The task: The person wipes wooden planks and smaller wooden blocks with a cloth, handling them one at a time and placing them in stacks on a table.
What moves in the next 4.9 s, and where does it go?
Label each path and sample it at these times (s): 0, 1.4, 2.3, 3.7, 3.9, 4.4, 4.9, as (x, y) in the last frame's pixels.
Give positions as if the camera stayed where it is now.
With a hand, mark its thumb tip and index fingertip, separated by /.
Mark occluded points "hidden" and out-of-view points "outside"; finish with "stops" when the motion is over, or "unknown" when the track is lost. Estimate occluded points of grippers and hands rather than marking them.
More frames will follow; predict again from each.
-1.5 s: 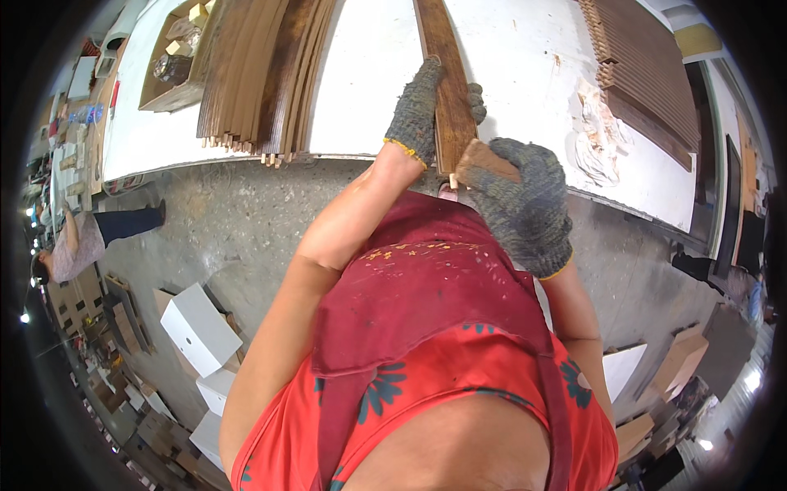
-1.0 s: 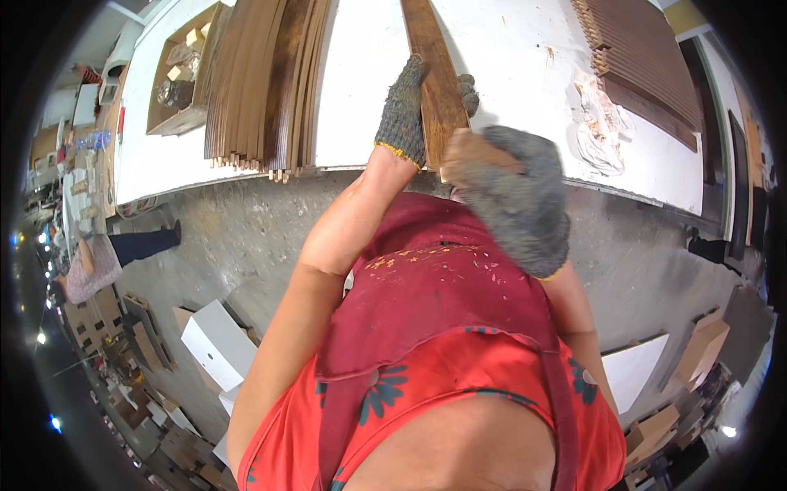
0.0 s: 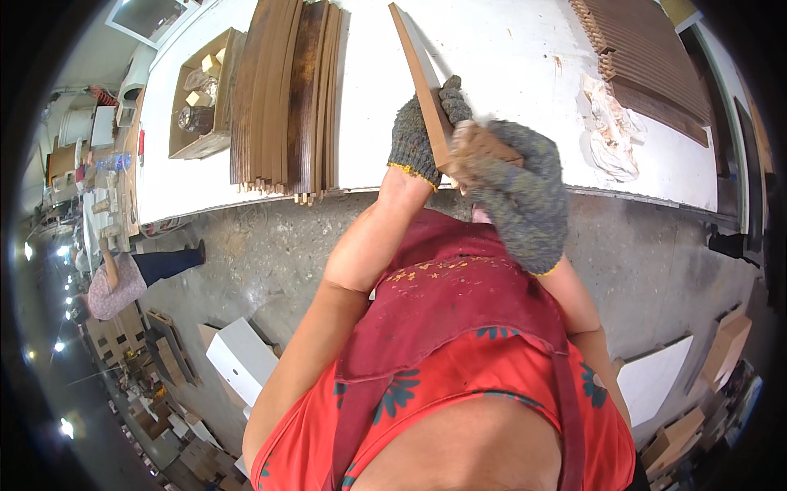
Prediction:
brown sanding block: (480, 147) (529, 167) outside outside outside outside outside
dark wooden plank with dowels: (422, 88) (315, 75) (323, 58) hidden hidden hidden hidden
left hand: (460, 114)/(454, 86) (343, 140)/(304, 110) (375, 135)/(362, 116) outside outside outside outside
right hand: (477, 187)/(473, 155) (532, 191)/(535, 166) (576, 5)/outside outside outside outside (429, 7)/outside

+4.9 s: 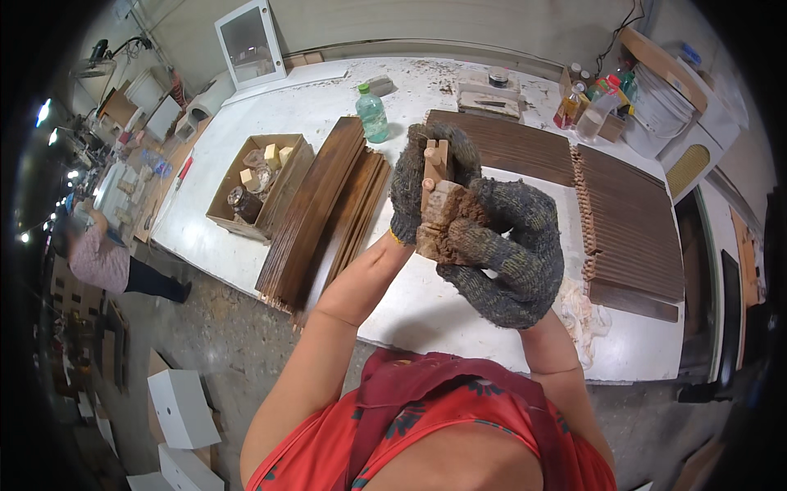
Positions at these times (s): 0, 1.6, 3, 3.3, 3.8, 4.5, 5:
brown sanding block: (448, 221) (493, 240) (488, 217) (494, 221) (496, 234) (518, 301) (469, 289)
dark wooden plank with dowels: (435, 184) (393, 201) (393, 161) (415, 154) (443, 147) (482, 228) (484, 228)
left hand: (426, 164)/(442, 139) (288, 160)/(312, 142) (329, 136)/(316, 119) (353, 113)/(339, 96) (441, 158)/(443, 140) (479, 214)/(491, 223) (481, 210)/(493, 218)
right hand: (442, 271)/(448, 232) (488, 253)/(485, 243) (488, 224)/(486, 215) (497, 222)/(494, 218) (494, 242)/(492, 234) (516, 310)/(525, 296) (466, 312)/(456, 293)

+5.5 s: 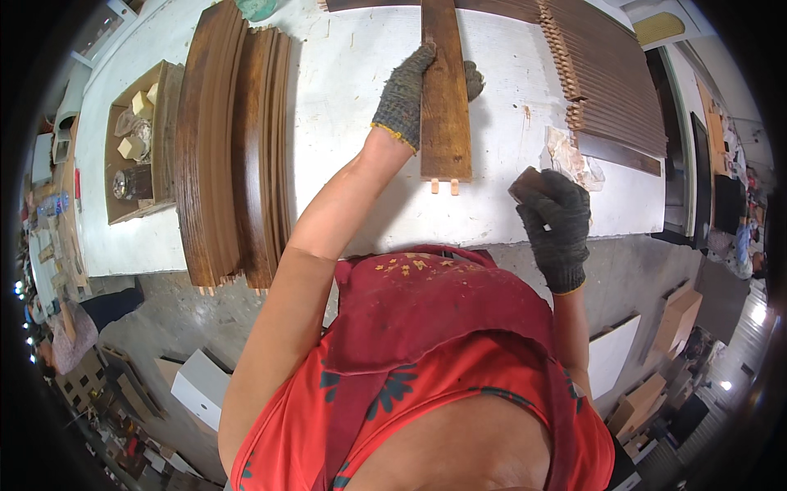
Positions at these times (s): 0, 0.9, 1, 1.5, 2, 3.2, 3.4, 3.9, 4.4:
brown sanding block: (529, 185) (458, 165) (467, 171) (435, 165) (486, 175) (506, 177) (501, 166) (511, 148) (507, 142)
dark wooden plank with dowels: (444, 83) (414, 76) (413, 78) (412, 75) (414, 94) (281, 102) (257, 116) (275, 99) hidden
left hand: (432, 51)/(457, 58) (408, 67)/(434, 59) (408, 65)/(432, 58) (410, 66)/(434, 58) (418, 70)/(429, 69) (295, 163)/(258, 133) (270, 186)/(235, 157) (368, 89)/(364, 58) (476, 37)/(481, 5)
right hand: (526, 206)/(523, 190) (452, 196)/(450, 173) (462, 197)/(458, 178) (433, 203)/(417, 184) (483, 200)/(476, 181) (505, 198)/(509, 179) (503, 187)/(507, 168) (512, 166)/(516, 149) (507, 163)/(511, 146)

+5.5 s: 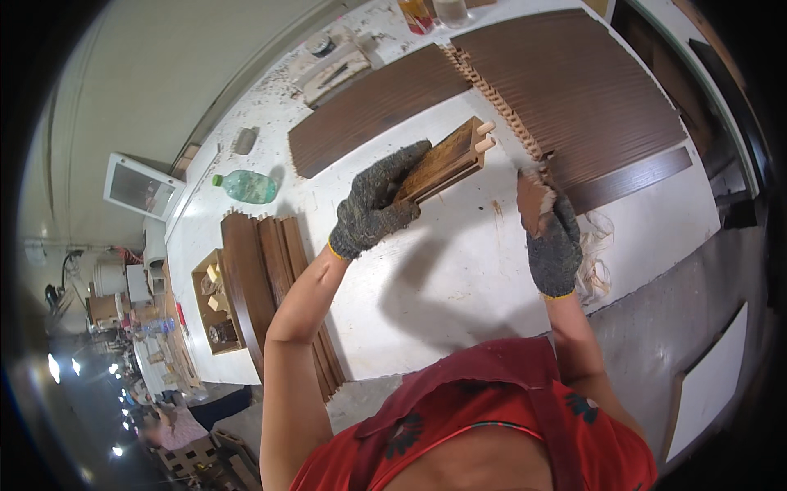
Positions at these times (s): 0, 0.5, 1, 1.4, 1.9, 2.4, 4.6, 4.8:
brown sanding block: (532, 203) (407, 254) (327, 252) (331, 277) (418, 216) (274, 263) (190, 176) (226, 168)
dark wooden plank with dowels: (428, 176) (367, 232) (333, 295) (337, 304) (311, 265) (311, 276) (284, 231) (311, 239)
left hand: (420, 214)/(419, 147) (387, 270)/(355, 188) (342, 334)/(349, 239) (349, 350)/(349, 246) (318, 264)/(277, 216) (351, 278)/(283, 216) (224, 210)/(219, 185) (253, 199)/(253, 178)
right hand: (543, 214)/(534, 187) (401, 297)/(416, 266) (354, 292)/(345, 253) (355, 314)/(348, 275) (446, 237)/(429, 184) (299, 296)/(276, 257) (197, 190)/(170, 143) (244, 164)/(215, 151)

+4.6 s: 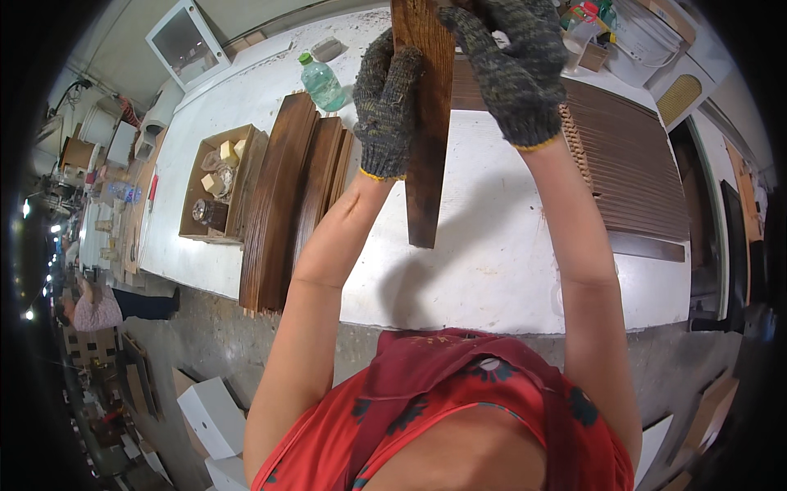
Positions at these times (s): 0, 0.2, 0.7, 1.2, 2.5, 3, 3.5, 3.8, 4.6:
brown sanding block: (465, 7) (450, 31) (432, 266) (467, 284) (503, 269) (477, 267) (522, 256) (471, 252) (459, 224)
dark wooden plank with dowels: (427, 117) (432, 142) (412, 168) (438, 159) (452, 199) (454, 200) (447, 194) (445, 187) (413, 164)
left hand: (404, 57)/(402, 39) (419, 74)/(421, 61) (397, 99)/(399, 88) (404, 88)/(402, 84) (451, 190)/(468, 189) (455, 189)/(467, 190) (448, 179)/(467, 180) (451, 178)/(467, 180) (409, 155)/(434, 154)
right hand: (464, 19)/outside (462, 42)/(466, 14) (442, 278)/(429, 269) (470, 297)/(465, 285) (494, 286)/(498, 271) (470, 282)/(469, 265) (515, 273)/(512, 258) (470, 278)/(463, 263) (454, 257)/(459, 231)

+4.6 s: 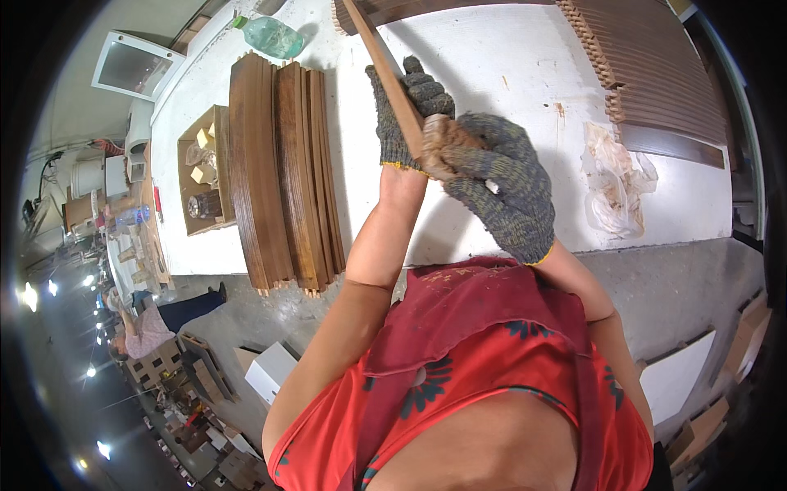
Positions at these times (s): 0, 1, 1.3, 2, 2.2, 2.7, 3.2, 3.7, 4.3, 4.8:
brown sanding block: (448, 145) (484, 176) (517, 183) (521, 179) (525, 179) (526, 179) (523, 172) (517, 171) (519, 170) (531, 162)
dark wooden plank with dowels: (391, 83) (391, 100) (386, 99) (299, 163) (293, 171) (292, 165) (291, 109) stops
dark wooden plank with dowels: hidden hidden hidden hidden hidden hidden (450, 9) (450, 9) (453, 10) (459, 79)
left hand: (376, 76)/(405, 67) (385, 91)/(402, 88) (358, 87)/(398, 88) (294, 209)/(294, 193) (297, 220)/(307, 198) (313, 240)/(310, 219) (432, 58)/(415, 38) (449, 25)/outside (450, 14)/(446, 4) (468, 94)/(462, 86)
right hand: (452, 186)/(449, 153) (482, 203)/(477, 182) (515, 204)/(518, 183) (524, 198)/(526, 179) (527, 197)/(529, 178) (528, 198)/(529, 178) (521, 192)/(523, 170) (515, 194)/(520, 170) (518, 193)/(523, 163) (537, 179)/(540, 155)

